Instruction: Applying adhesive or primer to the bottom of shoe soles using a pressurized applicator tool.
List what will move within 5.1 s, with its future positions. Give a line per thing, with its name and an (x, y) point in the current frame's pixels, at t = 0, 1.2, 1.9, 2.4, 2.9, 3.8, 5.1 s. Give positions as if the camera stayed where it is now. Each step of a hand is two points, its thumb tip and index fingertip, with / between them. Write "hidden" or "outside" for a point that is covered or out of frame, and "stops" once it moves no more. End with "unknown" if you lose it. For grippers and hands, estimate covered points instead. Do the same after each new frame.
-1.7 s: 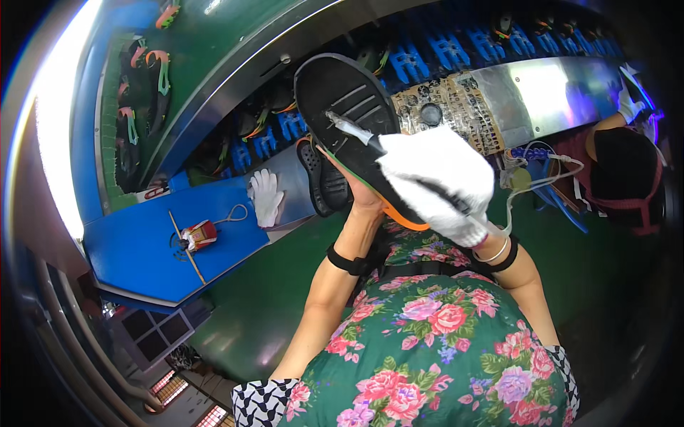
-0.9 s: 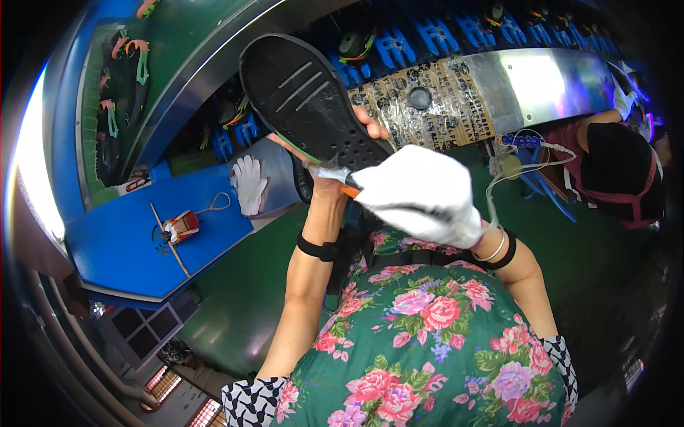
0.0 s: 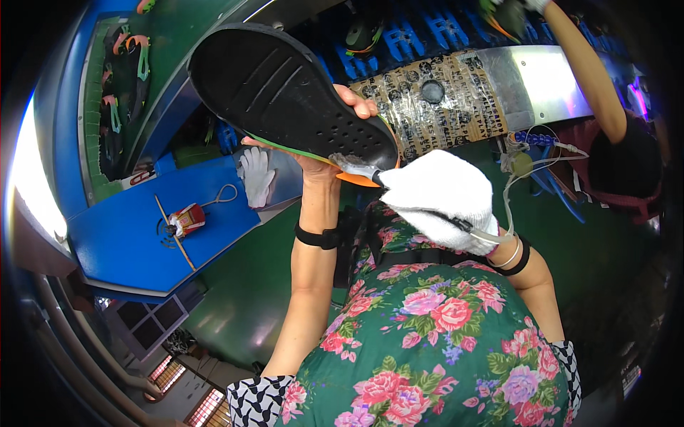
glue applicator brush with hose: (404, 192) (418, 191) (396, 206) (405, 200) (404, 211) (424, 220) (425, 202)
black sole with orange-green trim: (294, 107) (283, 102) (293, 94) (292, 96) (295, 101) (316, 109) (386, 118)
left hand: (276, 142)/(342, 99) (259, 127)/(339, 94) (242, 149)/(347, 86) (273, 139)/(352, 87) (291, 152)/(354, 94) (301, 137)/(365, 109) (345, 76)/(405, 109)
right hand: (401, 202)/(398, 198) (411, 203)/(405, 189) (395, 229)/(377, 221) (410, 232)/(390, 223) (410, 237)/(388, 234) (414, 227)/(408, 213) (417, 215)/(412, 207)

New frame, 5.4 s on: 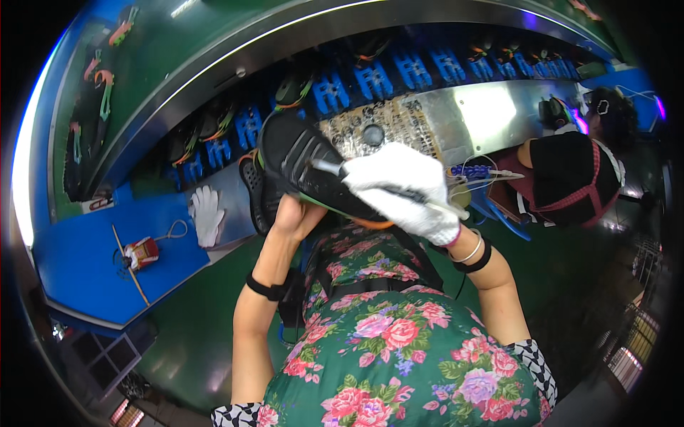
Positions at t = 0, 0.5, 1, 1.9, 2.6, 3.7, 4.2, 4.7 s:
glue applicator brush with hose: (376, 181) (376, 195) (330, 193) (352, 211) (364, 212) (352, 233) (350, 230) (389, 124)
black sole with orange-green trim: (321, 173) (318, 172) (324, 156) (284, 139) (274, 146) (322, 145) (335, 144) (333, 164)
left hand: (301, 172)/(327, 165) (273, 186)/(322, 165) (299, 175)/(351, 159) (253, 156)/(326, 114) (236, 162)/(310, 111) (262, 135)/(335, 127) (279, 136)/(321, 135) (300, 156)/(354, 158)
right hand: (365, 192)/(358, 179) (366, 203)/(366, 195) (339, 208)/(322, 190) (345, 216)/(338, 203) (357, 222)/(356, 210) (348, 251)/(337, 243) (352, 243)/(340, 237) (377, 136)/(369, 124)

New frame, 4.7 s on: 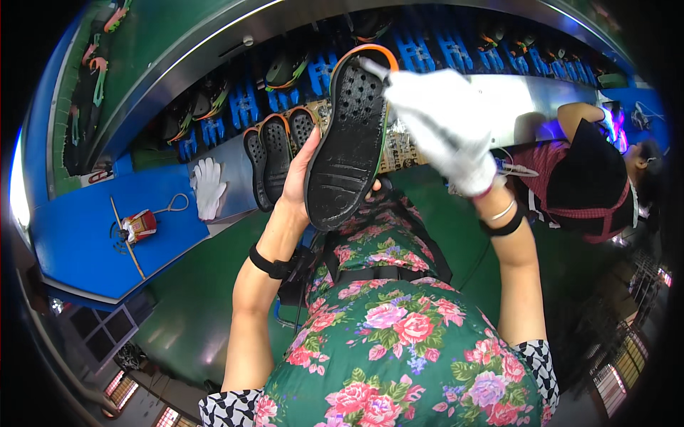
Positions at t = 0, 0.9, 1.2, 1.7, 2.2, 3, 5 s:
glue applicator brush with hose: (415, 102) (375, 207) (412, 172) (386, 170) (404, 172) (420, 161) (334, 190)
black sole with orange-green trim: (348, 139) (255, 127) (170, 153) hidden hidden hidden hidden
black sole with orange-green trim: hidden hidden outside outside outside (263, 108) (304, 125)
left hand: (314, 128)/(371, 135) (208, 144)/(280, 108) (137, 207)/(179, 134) (96, 126)/(130, 79) outside (260, 116)/(273, 103) (260, 157)/(353, 133)
right hand: (401, 113)/(394, 99) (376, 218)/(367, 204) (414, 176)/(413, 165) (388, 172)/(384, 161) (403, 173)/(400, 161) (427, 168)/(424, 148) (341, 200)/(325, 183)

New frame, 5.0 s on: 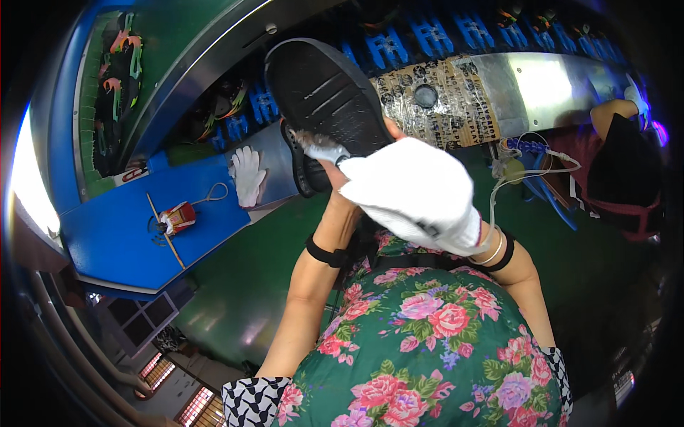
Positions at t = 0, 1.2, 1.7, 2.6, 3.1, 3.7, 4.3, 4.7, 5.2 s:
glue applicator brush with hose: (366, 181) (390, 192) (405, 185) (406, 196) (392, 208) (408, 206) (419, 194) (404, 208) (405, 227)
black sole with orange-green trim: (333, 115) (307, 114) (302, 111) (296, 108) (299, 102) (303, 106) (306, 99) (330, 99) (367, 115)
left hand: (294, 148)/(386, 120) (243, 148)/(342, 104) (242, 149)/(338, 102) (246, 148)/(345, 105) (250, 147)/(342, 96) (253, 138)/(343, 94) (253, 134)/(355, 99) (278, 110)/(363, 107) (277, 98)/(386, 88)
right hand: (374, 190)/(356, 175) (389, 205)/(379, 194) (397, 198)/(397, 188) (405, 201)/(401, 189) (393, 225)/(378, 215) (403, 229)/(393, 219) (414, 208)/(411, 196) (408, 223)/(394, 212) (404, 241)/(389, 230)

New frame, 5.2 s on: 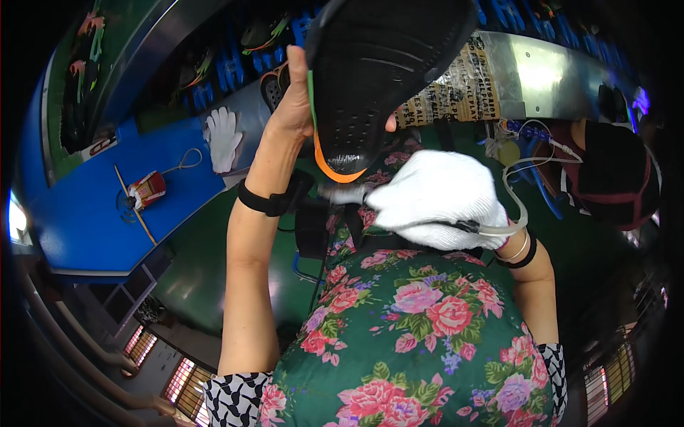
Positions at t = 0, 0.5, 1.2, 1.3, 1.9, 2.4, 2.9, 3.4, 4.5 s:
glue applicator brush with hose: (402, 209) (391, 195) (440, 131) (434, 139) (415, 104) (383, 136) (403, 130) (405, 161) (400, 174)
black sole with orange-green trim: (369, 73) (387, 94) (355, 102) (363, 109) (361, 97) (353, 82) (318, 63) (303, 57) (363, 62)
left hand: (253, 51)/(387, 47) (355, 44)/(397, 85) (344, 104)/(369, 96) (335, 110)/(365, 98) (314, 102)/(395, 83) (317, 98)/(393, 75) (273, 84)/(372, 41) (260, 77)/(347, 23) (283, 60)/(381, 53)
right hand: (398, 225)/(384, 213) (400, 203)/(375, 198) (422, 139)/(415, 128) (418, 146)/(413, 135) (416, 135)/(402, 107) (389, 150)/(378, 137) (400, 149)/(398, 127) (394, 173)/(393, 159) (396, 195)/(383, 183)

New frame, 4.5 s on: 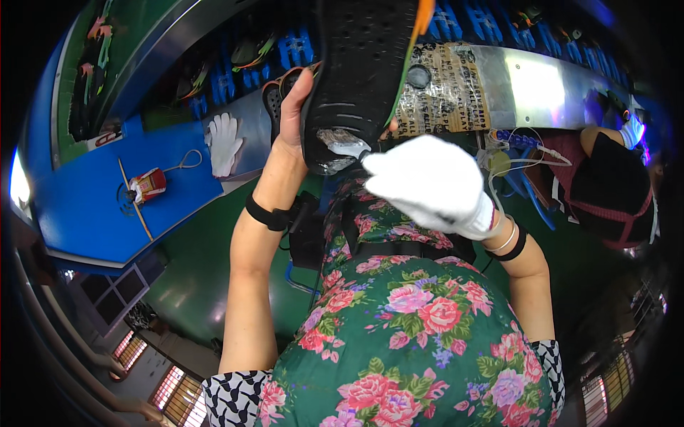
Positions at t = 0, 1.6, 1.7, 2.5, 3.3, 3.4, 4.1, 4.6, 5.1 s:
glue applicator brush with hose: (390, 173) (424, 136) (416, 136) (423, 128) (442, 128) (441, 129) (400, 74) (354, 127) (371, 118)
black sole with orange-green trim: (358, 69) (155, 98) (135, 97) hidden hidden hidden hidden hidden hidden
black sole with orange-green trim: hidden hidden hidden hidden (282, 78) (295, 81) (366, 111) (348, 92) (323, 92)
left hand: (285, 65)/(375, 61) (118, 183)/(178, 82) (103, 180)/(152, 77) outside/(112, 7) (276, 91)/(281, 74) (289, 99)/(304, 84) (298, 115)/(370, 80) (305, 117)/(381, 98) (278, 113)/(360, 92)
right hand: (387, 194)/(373, 181) (408, 142)/(404, 126) (402, 143)/(397, 125) (414, 132)/(411, 117) (448, 138)/(447, 119) (449, 138)/(449, 118) (390, 113)/(382, 89) (370, 154)/(348, 129) (377, 152)/(367, 123)

